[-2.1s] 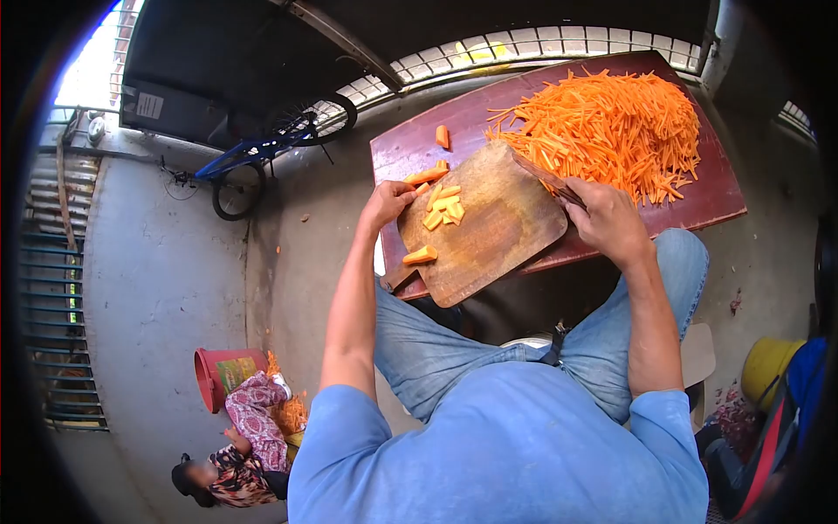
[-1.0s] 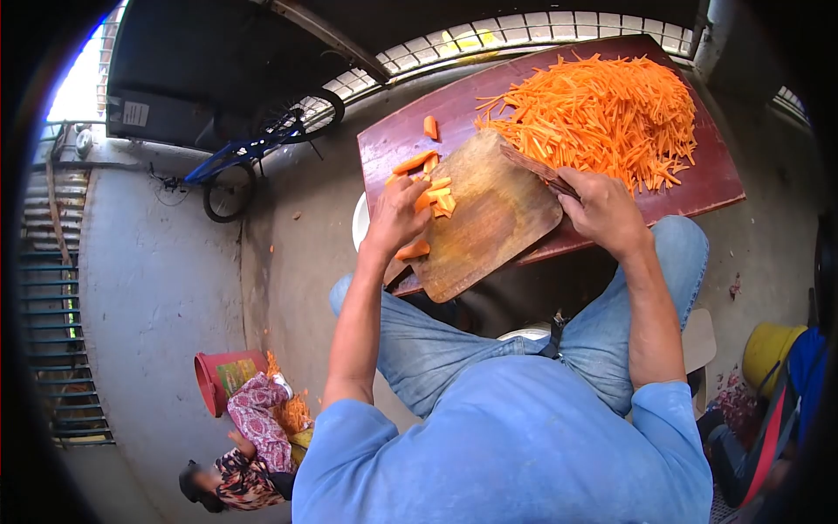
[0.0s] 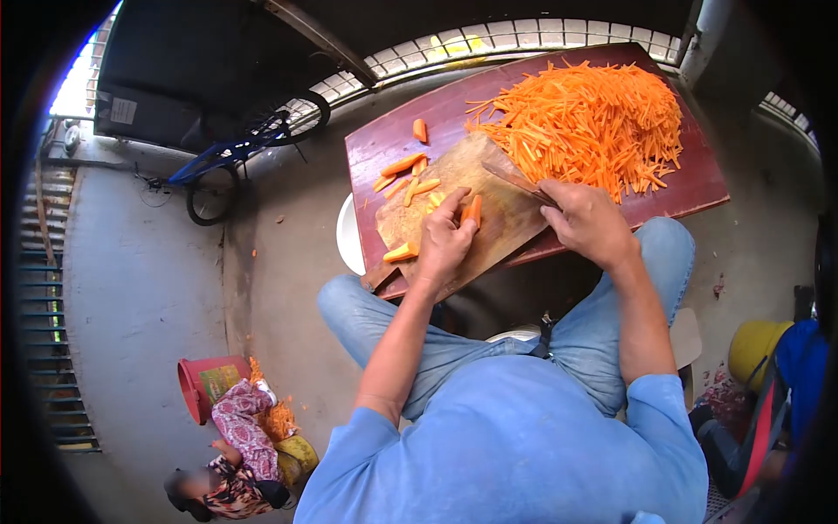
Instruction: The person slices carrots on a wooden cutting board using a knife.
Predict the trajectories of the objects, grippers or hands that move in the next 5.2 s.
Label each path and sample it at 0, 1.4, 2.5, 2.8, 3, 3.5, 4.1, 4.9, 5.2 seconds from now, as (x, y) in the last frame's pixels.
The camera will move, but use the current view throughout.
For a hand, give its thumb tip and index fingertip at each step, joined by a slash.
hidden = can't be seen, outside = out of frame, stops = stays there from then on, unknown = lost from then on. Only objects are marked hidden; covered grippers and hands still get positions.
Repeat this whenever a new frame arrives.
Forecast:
knife with dark blade: (521, 183) (492, 232) (485, 230) (485, 231) (482, 228) (484, 229) (480, 227) stops
stack of long carrot slices: (471, 211) (487, 224) (481, 218) (480, 218) (475, 214) (479, 217) (474, 213) (475, 217) (479, 223)
left hand: (468, 222)/(465, 191) (478, 236)/(468, 216) (473, 237)/(475, 225) (469, 241)/(474, 226) (468, 239)/(475, 222) (471, 236)/(474, 222) (472, 236)/(474, 225) (468, 235)/(471, 222) (464, 235)/(469, 224)
right hand: (546, 210)/(550, 199) (510, 262)/(513, 240) (496, 260)/(495, 231) (503, 267)/(501, 236) (497, 266)/(498, 238) (496, 263)/(496, 237) (492, 254)/(489, 229) stops

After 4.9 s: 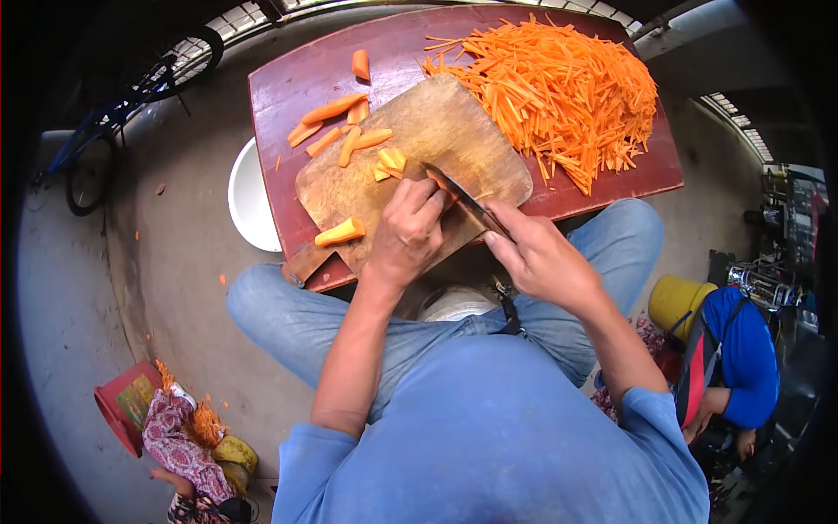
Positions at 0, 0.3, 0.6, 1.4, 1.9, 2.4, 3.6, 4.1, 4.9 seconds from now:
knife with dark blade: (469, 203) (468, 203) (465, 196) (465, 208) (466, 210) (465, 210) (482, 197) (468, 231) (571, 118)
stack of long carrot slices: (439, 182) (445, 191) (443, 188) (446, 184) (447, 184) (444, 186) (448, 184) (463, 193) hidden
left hand: (438, 209)/(447, 193) (433, 208)/(445, 196) (435, 209)/(445, 195) (432, 211)/(445, 199) (430, 213)/(442, 200) (429, 214)/(439, 202) (436, 203)/(441, 192) (411, 194)/(415, 187) (437, 201)/(445, 193)
right hand: (489, 239)/(481, 208) (492, 243)/(484, 211) (491, 237)/(488, 212) (485, 247)/(485, 225) (482, 245)/(482, 225) (490, 251)/(486, 229) (506, 241)/(504, 221) (483, 245)/(484, 253) (577, 152)/(573, 135)

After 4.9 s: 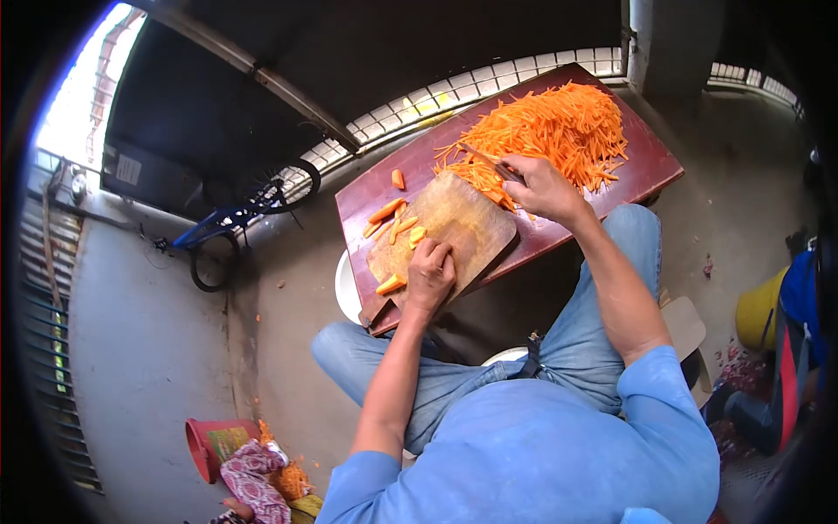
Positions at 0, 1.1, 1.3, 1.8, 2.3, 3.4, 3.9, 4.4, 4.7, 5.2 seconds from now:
knife with dark blade: (494, 164) (497, 156) (490, 162) (500, 179) (490, 179) (456, 209) (458, 217) (459, 222) (470, 224) (467, 241)
bunch of short carrot slices: (416, 236) (416, 236) (416, 236) hidden hidden (416, 239) (415, 234) (454, 233) stops
left hand: (446, 254)/(449, 247) (495, 198)/(496, 182) (476, 191)/(472, 177) (485, 171)/(471, 142) (466, 148)/(463, 135) (424, 245)/(413, 226) (416, 242)/(413, 229) (442, 244)/(450, 228) (444, 243)/(440, 224) (449, 245)/(445, 237)
right hand: (508, 183)/(506, 174) (510, 170)/(498, 157) (510, 188)/(496, 169) (503, 206)/(493, 201) (514, 201)/(504, 193) (480, 223)/(470, 202) (485, 232)/(477, 218) (486, 235)/(478, 223) (493, 242)/(485, 223) (486, 266)/(486, 251)

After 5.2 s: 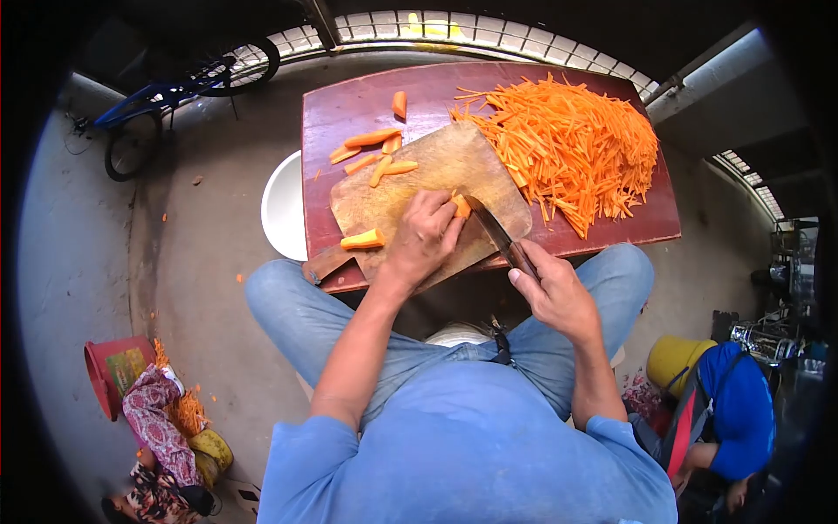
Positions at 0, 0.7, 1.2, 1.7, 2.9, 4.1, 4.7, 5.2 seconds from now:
knife with dark blade: (498, 233) (489, 231) (481, 220) (482, 219) (481, 231) stops
left hand: (457, 218)/(456, 207) (447, 226)/(461, 203) (445, 225)/(459, 205) (442, 223)/(458, 205) (440, 226)/(454, 206) (440, 223)/(448, 209) (443, 206)/(442, 192) (448, 207)/(446, 203)
right hand: (513, 274)/(515, 254) (505, 272)/(506, 241) (493, 256)/(493, 226) (499, 259)/(501, 228) (495, 264)/(496, 236) (489, 265)/(493, 243) (505, 271)/(504, 250) (495, 263)/(498, 243)

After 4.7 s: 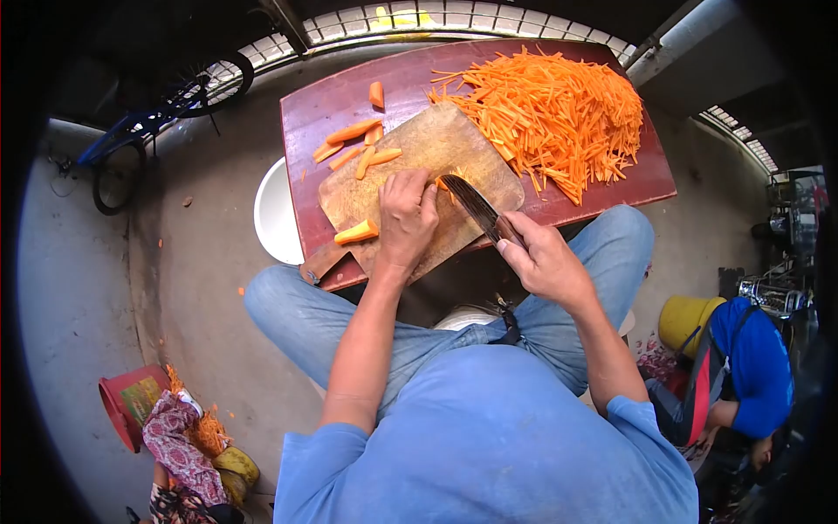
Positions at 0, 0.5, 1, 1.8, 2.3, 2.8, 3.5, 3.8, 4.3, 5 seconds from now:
knife with dark blade: (477, 207) (471, 207) (470, 213) (491, 196) (490, 201) (490, 197) (492, 194) (493, 195) (470, 200) (554, 130)
bunch of short carrot slices: (444, 185) (459, 179) (458, 181) (458, 182) (459, 182) (462, 182) (462, 182) (463, 180) hidden hidden
left hand: (432, 188)/(429, 175) (436, 189)/(435, 185) (432, 192)/(432, 187) (452, 191)/(447, 185) (459, 194)/(458, 183) (458, 193)/(459, 183) (458, 193)/(456, 182) (457, 191)/(456, 181) (425, 172)/(424, 166) (499, 133)/(476, 108)
right hand: (502, 245)/(499, 224) (491, 238)/(491, 218) (485, 246)/(487, 223) (514, 233)/(514, 213) (513, 238)/(510, 214) (513, 234)/(513, 217) (514, 231)/(519, 218) (515, 229)/(518, 216) (494, 219)/(491, 217) (576, 155)/(564, 155)

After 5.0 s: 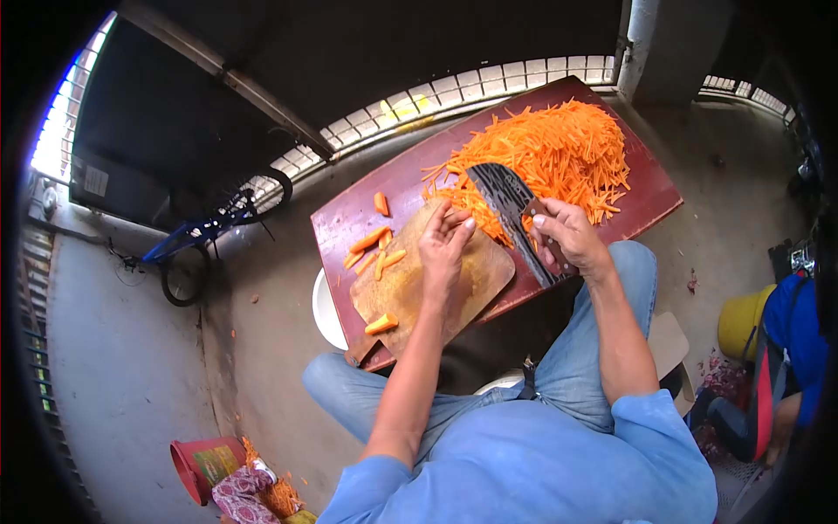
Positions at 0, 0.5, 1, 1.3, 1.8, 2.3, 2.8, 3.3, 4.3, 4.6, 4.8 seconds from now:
knife with dark blade: (509, 203) (524, 201) (525, 198) (528, 194) (504, 213) (511, 211) (500, 224) (491, 232) stops
flat carrot slice: (385, 240) (385, 240) (385, 240) (385, 240) (385, 240) (385, 240) (385, 240) (387, 233) (438, 258) stops
left hand: (469, 220)/(450, 200) (478, 177)/(480, 173) (509, 199)/(495, 168) (521, 226)/(519, 209) (483, 201)/(469, 177) (412, 206)/(409, 193) (372, 244)/(372, 226) (385, 231)/(381, 228) (356, 258)/(346, 251) (354, 259)/(346, 259) (361, 253)/(355, 254)
right hand: (534, 219)/(526, 221) (551, 213)/(540, 211) (534, 228)/(525, 211) (536, 228)/(530, 214) (527, 249)/(520, 231) (532, 244)/(531, 221) (523, 251)/(519, 225) (517, 261)/(512, 235) stops

